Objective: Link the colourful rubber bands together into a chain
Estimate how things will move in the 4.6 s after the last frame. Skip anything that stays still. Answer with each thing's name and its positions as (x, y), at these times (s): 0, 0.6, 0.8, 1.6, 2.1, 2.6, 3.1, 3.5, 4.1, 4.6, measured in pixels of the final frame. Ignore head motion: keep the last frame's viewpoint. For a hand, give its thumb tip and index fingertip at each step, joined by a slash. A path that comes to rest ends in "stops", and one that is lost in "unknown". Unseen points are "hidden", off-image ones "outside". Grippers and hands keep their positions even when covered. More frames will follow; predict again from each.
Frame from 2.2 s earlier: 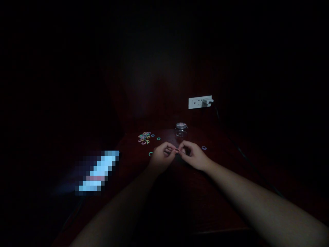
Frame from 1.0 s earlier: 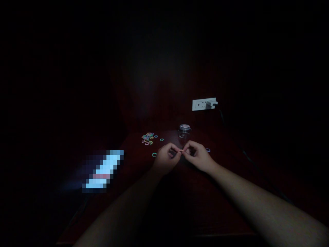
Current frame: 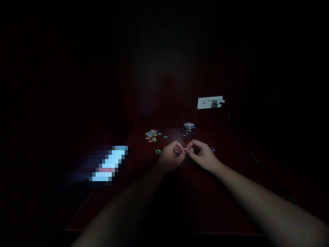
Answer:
left hand: (186, 152)/(183, 152) (185, 152)/(184, 152) (186, 152)/(186, 151) (184, 150)/(183, 150) (184, 150)/(184, 150) (183, 150)/(183, 150) (166, 152)/(169, 150) (163, 145)/(167, 144) (184, 156)/(185, 154) (181, 150)/(182, 150)

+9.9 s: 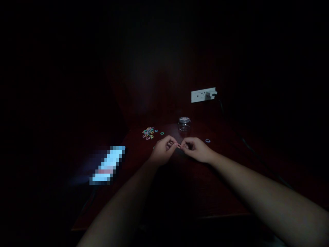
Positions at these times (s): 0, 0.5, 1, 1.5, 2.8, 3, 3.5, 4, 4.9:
coral red rubber band: (179, 146) (179, 146) (180, 146) (177, 145) (179, 147) (178, 146) (173, 145) (171, 146) (171, 146)
left hand: (178, 145)/(178, 145) (177, 144)/(177, 144) (179, 146)/(177, 146) (176, 145)/(174, 145) (177, 145)/(177, 146) (177, 145)/(176, 145) (173, 145)/(173, 145) (171, 145)/(171, 146) (170, 150)/(173, 149)
right hand: (181, 150)/(182, 151) (181, 150)/(182, 151) (180, 149)/(182, 151) (182, 148)/(182, 150) (181, 150)/(182, 151) (182, 150)/(182, 151) (182, 149)/(182, 150) (191, 135)/(189, 137) (214, 122)/(210, 123)

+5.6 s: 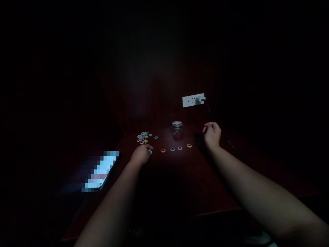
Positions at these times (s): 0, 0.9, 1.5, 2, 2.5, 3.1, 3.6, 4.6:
green rubber band: (156, 137) (156, 137) (156, 139) (165, 139) (177, 140) (175, 146) (172, 149) (175, 148)
left hand: (149, 151)/(153, 150) (155, 141)/(155, 138) (155, 140)/(156, 141) (156, 139)/(156, 142) (176, 142)/(176, 142) (175, 149)/(175, 150) (172, 151)/(172, 151) (175, 149)/(175, 148)
right hand: (209, 126)/(205, 126) (207, 130)/(204, 130) (203, 130)/(199, 131) (197, 131)/(194, 133) (178, 143)/(177, 142) (175, 149)/(177, 149) (174, 152)/(174, 153) (176, 149)/(177, 149)

